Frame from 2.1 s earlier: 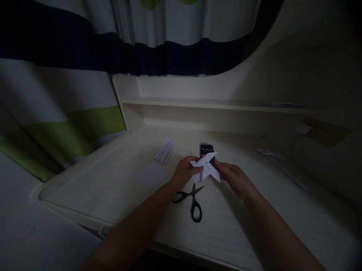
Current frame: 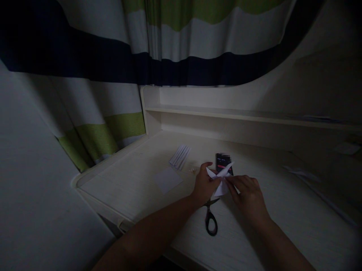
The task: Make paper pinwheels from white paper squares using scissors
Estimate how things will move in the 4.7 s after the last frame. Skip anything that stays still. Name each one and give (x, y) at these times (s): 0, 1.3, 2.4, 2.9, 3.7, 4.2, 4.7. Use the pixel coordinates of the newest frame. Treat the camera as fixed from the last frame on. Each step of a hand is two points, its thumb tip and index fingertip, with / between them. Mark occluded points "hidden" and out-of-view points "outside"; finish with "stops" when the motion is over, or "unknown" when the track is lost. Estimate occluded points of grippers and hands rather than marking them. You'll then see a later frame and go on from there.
white paper pinwheel: (221, 178) (235, 171) (249, 170) (264, 171) (250, 172) (248, 171) (246, 174)
white paper stick: hidden hidden (200, 160) (204, 179) (208, 187) (208, 188) (211, 188)
left hand: (222, 179)/(212, 164) (184, 163)/(187, 164) (203, 144)/(205, 141) (210, 154)/(214, 152) (215, 157)/(218, 161) (215, 158)/(221, 164) (222, 164)/(226, 170)
right hand: (227, 184)/(226, 181) (242, 176)/(241, 175) (256, 170)/(257, 170) (264, 176)/(269, 173) (255, 177)/(256, 173) (252, 176)/(255, 173) (252, 179)/(256, 176)

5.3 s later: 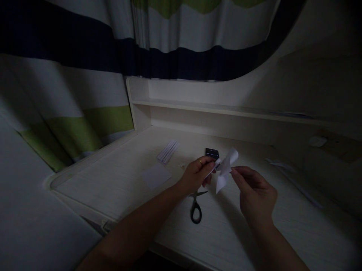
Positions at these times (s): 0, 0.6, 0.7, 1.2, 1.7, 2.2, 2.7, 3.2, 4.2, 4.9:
white paper pinwheel: (225, 168) (226, 168) (225, 168) (225, 170) (224, 170) (222, 171) (220, 170) (207, 155) (200, 143) (195, 144)
left hand: (215, 164)/(218, 166) (216, 166)/(218, 165) (217, 166)/(218, 166) (218, 168)/(219, 167) (218, 169)/(219, 170) (217, 169)/(219, 172) (216, 169)/(219, 168) (209, 160)/(209, 161) (197, 150)/(202, 149) (193, 153)/(189, 141)
right hand: (232, 171)/(234, 171) (232, 173)/(237, 170) (231, 173)/(235, 171) (231, 174)/(235, 174) (230, 174)/(236, 174) (230, 175)/(236, 174) (229, 174)/(231, 172) (234, 176)/(237, 171) (199, 182)/(198, 189) (200, 184)/(198, 190)

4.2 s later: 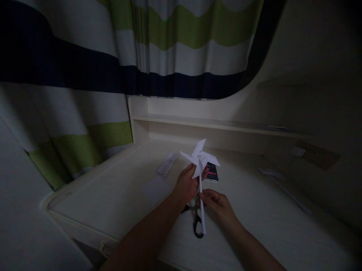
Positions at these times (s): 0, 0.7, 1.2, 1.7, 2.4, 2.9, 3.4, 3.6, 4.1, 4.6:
white paper pinwheel: (199, 157) (194, 158) (195, 158) (196, 158) (213, 151) (193, 148) (197, 152) (198, 151) (232, 152) (253, 164)
white paper stick: (201, 196) (204, 200) (202, 200) (202, 198) (212, 187) (202, 178) (204, 179) (204, 180) (237, 172) (263, 180)
left hand: (197, 164)/(201, 162) (194, 167)/(189, 155) (193, 166)/(188, 158) (194, 166)/(188, 158) (215, 183)/(216, 181) (206, 173)/(205, 175) (207, 175)/(207, 175) (208, 176)/(208, 176) (203, 176)/(201, 175) (200, 176)/(200, 174)
right hand: (200, 194)/(199, 201) (201, 196)/(200, 202) (201, 198)/(200, 204) (200, 199)/(199, 204) (211, 185)/(210, 188) (205, 189)/(205, 190) (205, 191)/(205, 191) (207, 191)/(204, 190) (241, 188)/(240, 189) (265, 194)/(269, 192)

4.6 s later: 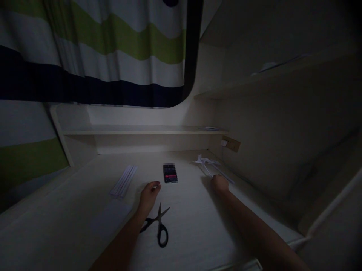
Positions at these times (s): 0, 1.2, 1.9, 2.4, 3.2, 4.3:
white paper stick: (208, 172) (205, 171) (206, 173) (208, 174) (207, 174) (210, 180)
right hand: (211, 182)/(213, 179) (208, 179)/(210, 176) (209, 180)/(211, 176) (209, 180)/(212, 177) (210, 180)/(212, 177) (168, 191)/(171, 198)

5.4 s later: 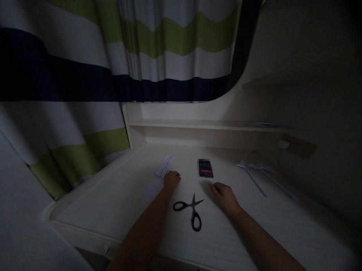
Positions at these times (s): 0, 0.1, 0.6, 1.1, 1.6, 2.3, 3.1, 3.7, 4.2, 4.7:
white paper square: (154, 190) (154, 190) (154, 190) (154, 190) (154, 190) (154, 190) (154, 190) (161, 183) (163, 185) (173, 178)
black-handled scissors: (192, 209) (192, 209) (192, 209) (192, 209) (192, 209) (195, 205) stops
left hand: (180, 177)/(179, 176) (180, 177)/(179, 176) (179, 177)/(179, 175) (178, 171)/(176, 170) (171, 195)/(164, 186) (170, 190)/(166, 190) (166, 188)/(165, 189) (161, 185)/(160, 187) (158, 182)/(156, 185) (174, 185)/(177, 183)
right hand: (210, 184)/(214, 194) (210, 185)/(214, 195) (209, 185)/(213, 195) (209, 187)/(213, 197) (207, 191)/(212, 200) (201, 215)/(191, 210) (199, 212)/(191, 208) (198, 213)/(190, 208) (197, 211)/(190, 206) (197, 194)/(192, 197)

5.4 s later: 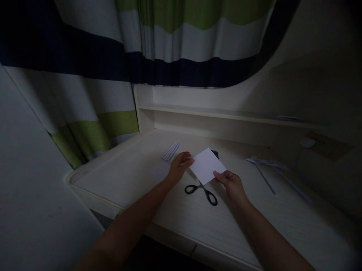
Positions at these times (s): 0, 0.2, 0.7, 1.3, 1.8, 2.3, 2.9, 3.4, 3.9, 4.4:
white paper square: (207, 166) (210, 164) (215, 171) (214, 173) (212, 167) (213, 172) (201, 159) (199, 158) (200, 159) (206, 161)
black-handled scissors: (201, 189) (201, 189) (201, 189) (201, 189) (201, 189) (201, 189) (201, 189) (203, 186) (210, 184) (210, 183)
left hand: (192, 160)/(190, 152) (205, 160)/(202, 165) (208, 169)/(205, 173) (208, 176)/(207, 177) (205, 164)/(204, 166) (210, 176)/(210, 172) (200, 162)/(198, 161) (199, 161)/(196, 160) (200, 162)/(199, 160) (206, 164)/(211, 161)
right hand: (214, 172)/(219, 179) (216, 170)/(220, 176) (225, 166)/(230, 175) (227, 167)/(228, 172) (221, 168)/(222, 171) (222, 169)/(226, 175) (217, 172)/(218, 178) (207, 189)/(210, 190) (217, 184)/(217, 184) (214, 177)/(214, 174)

